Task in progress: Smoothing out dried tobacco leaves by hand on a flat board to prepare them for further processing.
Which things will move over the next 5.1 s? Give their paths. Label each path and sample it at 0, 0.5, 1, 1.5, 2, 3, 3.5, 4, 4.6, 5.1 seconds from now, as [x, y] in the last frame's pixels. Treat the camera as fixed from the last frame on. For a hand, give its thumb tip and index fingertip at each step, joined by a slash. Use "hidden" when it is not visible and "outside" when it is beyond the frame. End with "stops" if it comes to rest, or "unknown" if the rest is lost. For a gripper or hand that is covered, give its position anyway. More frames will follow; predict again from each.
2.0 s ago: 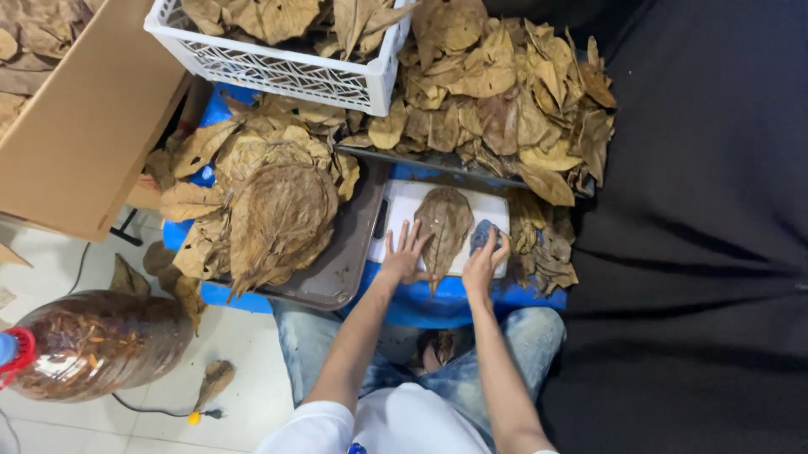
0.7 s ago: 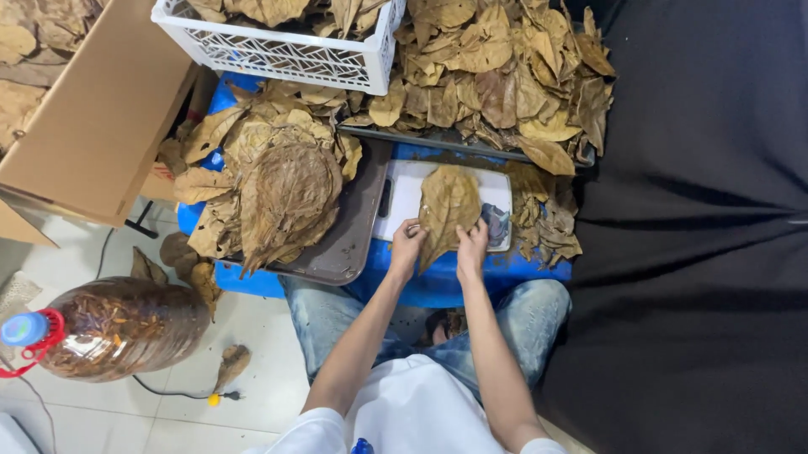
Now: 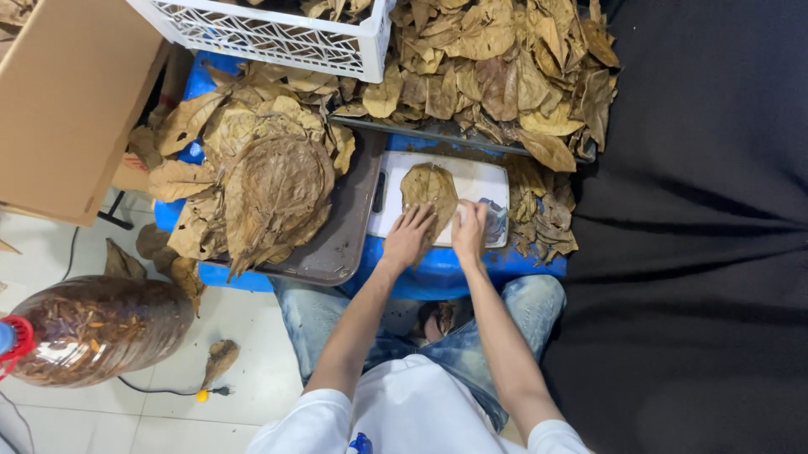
small blue-gray cloth: [492, 222] [477, 220] [472, 230] [439, 237] [439, 188] [432, 217] [440, 170] [428, 244] [436, 181] [462, 209]
left hand: [427, 236]/[434, 215] [430, 237]/[426, 211] [428, 252]/[426, 206] [423, 249]/[427, 204] [429, 254]/[426, 207] [426, 254]/[423, 210] [426, 251]/[423, 206] [419, 242]/[424, 208] stops
right hand: [456, 215]/[458, 202] [467, 227]/[464, 211] [465, 245]/[471, 218] [434, 255]/[430, 225] [439, 203]/[430, 176] [435, 231]/[428, 202] [436, 187]/[439, 158] [432, 259]/[422, 231] [434, 192]/[434, 168] [461, 225]/[466, 196]

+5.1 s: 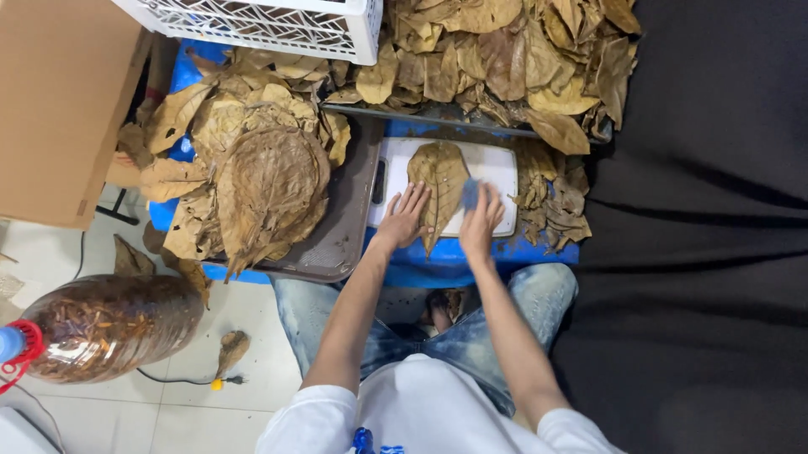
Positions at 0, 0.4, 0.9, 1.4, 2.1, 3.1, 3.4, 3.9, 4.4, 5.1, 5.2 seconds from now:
dried brown leaf: [438, 185] [436, 181] [434, 185] [440, 182] [427, 189] [432, 176] [429, 166] [434, 167] [429, 168] [457, 182] [453, 180]
small blue-gray cloth: [472, 194] [444, 197] [470, 156] [435, 218] [436, 164] [449, 180] [446, 174] [440, 226] [447, 167] [480, 184] [466, 189]
right hand: [471, 211]/[476, 181] [446, 211]/[440, 182] [461, 165]/[461, 138] [439, 234]/[433, 202] [435, 187]/[435, 149] [448, 192]/[441, 169] [445, 188]/[437, 164] [443, 241]/[435, 219] [448, 181]/[447, 156] [480, 197]/[482, 175] [463, 203]/[465, 179]

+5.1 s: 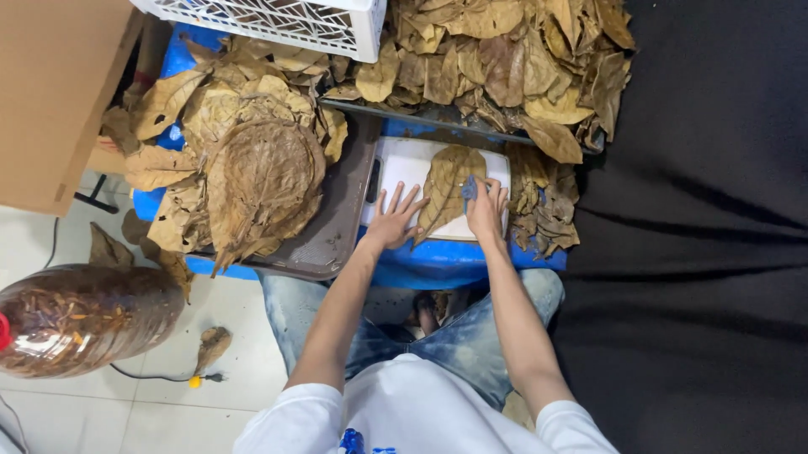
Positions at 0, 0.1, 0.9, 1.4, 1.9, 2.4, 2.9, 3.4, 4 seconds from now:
small blue-gray cloth: [472, 189] [459, 194] [436, 172] [424, 225] [439, 182] [433, 188] [443, 188] [440, 168] [433, 196]
right hand: [471, 203]/[475, 181] [455, 207]/[458, 184] [436, 188]/[440, 162] [423, 241]/[423, 213] [440, 192]/[438, 165] [430, 206]/[433, 177] [448, 207]/[445, 172] [444, 189]/[441, 157] [432, 214]/[426, 188]

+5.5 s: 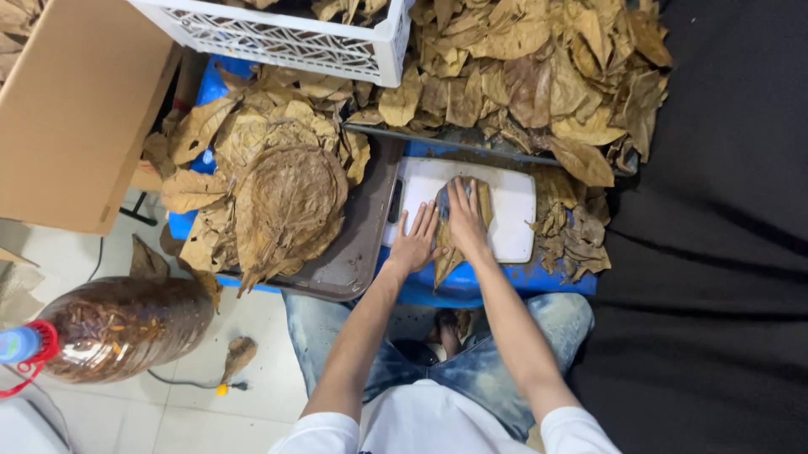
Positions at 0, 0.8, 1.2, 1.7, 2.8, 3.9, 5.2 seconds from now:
dried brown leaf: [460, 223] [466, 212] [461, 219] [459, 219] [460, 221] [458, 217] [459, 200]
small blue-gray cloth: [448, 201] [450, 235] [448, 202] [453, 180] [442, 186] [451, 180] [450, 204]
right hand: [455, 218]/[449, 185] [459, 250]/[450, 216] [455, 218]/[451, 188] [461, 194]/[461, 164] [438, 210]/[446, 170] [443, 206]/[451, 167] [460, 227]/[454, 183]

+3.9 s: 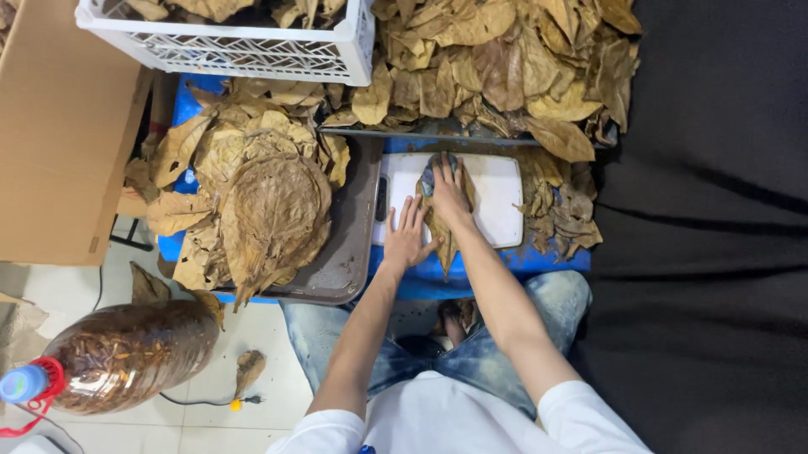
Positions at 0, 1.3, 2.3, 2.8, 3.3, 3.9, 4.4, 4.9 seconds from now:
dried brown leaf: [446, 209] [445, 192] [435, 185] [435, 184] [441, 192] [433, 190] stops
small blue-gray cloth: [437, 173] [437, 197] [447, 229] [438, 210] [461, 251] [453, 229] [454, 234] [444, 199]
left hand: [442, 239]/[426, 206] [444, 234]/[425, 199] [437, 231]/[429, 200] [441, 232]/[423, 192] [445, 234]/[445, 203] [441, 234]/[444, 208] [442, 232]/[439, 209] [442, 237]/[431, 197]
right hand: [432, 200]/[436, 160] [450, 218]/[439, 176] [458, 245]/[442, 210] [449, 225]/[434, 191] [475, 270]/[459, 238] [470, 241]/[450, 212] [455, 253]/[447, 222] [452, 217]/[436, 189]

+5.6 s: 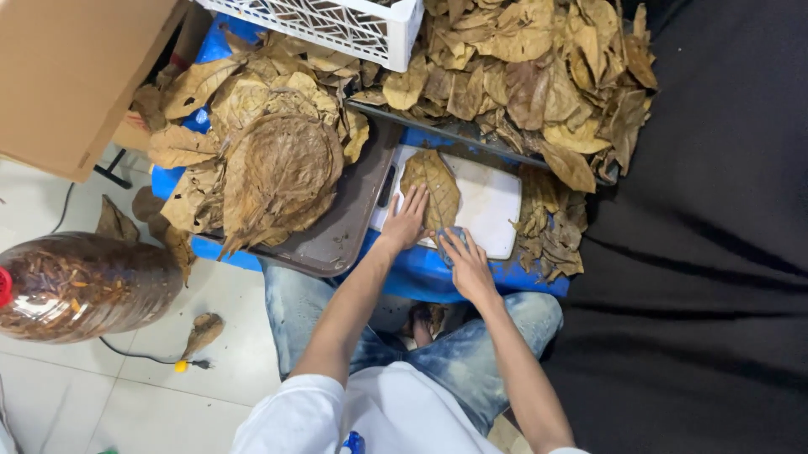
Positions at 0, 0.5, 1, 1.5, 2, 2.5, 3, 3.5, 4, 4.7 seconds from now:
dried brown leaf: [432, 192] [433, 203] [434, 200] [419, 217] [371, 206] [294, 148] [290, 153] [287, 145] [283, 137] [309, 130]
small blue-gray cloth: [451, 245] [481, 217] [488, 211] stops
left hand: [433, 233]/[425, 191] [427, 237]/[429, 199] [432, 233]/[435, 200] [412, 218]/[411, 204] [345, 200]/[353, 200] [275, 133]/[253, 115] [313, 169]/[306, 138] [307, 168]/[302, 135] [303, 168]/[296, 139] [442, 166]/[450, 139]
right hand: [460, 266]/[441, 237] [463, 227]/[464, 206] [450, 207]/[453, 194] [444, 216]/[457, 204] [413, 205]/[411, 215] [336, 164]/[339, 145] [320, 195]/[320, 161] [330, 181]/[334, 138] [304, 189]/[304, 160] [536, 126]/[548, 104]

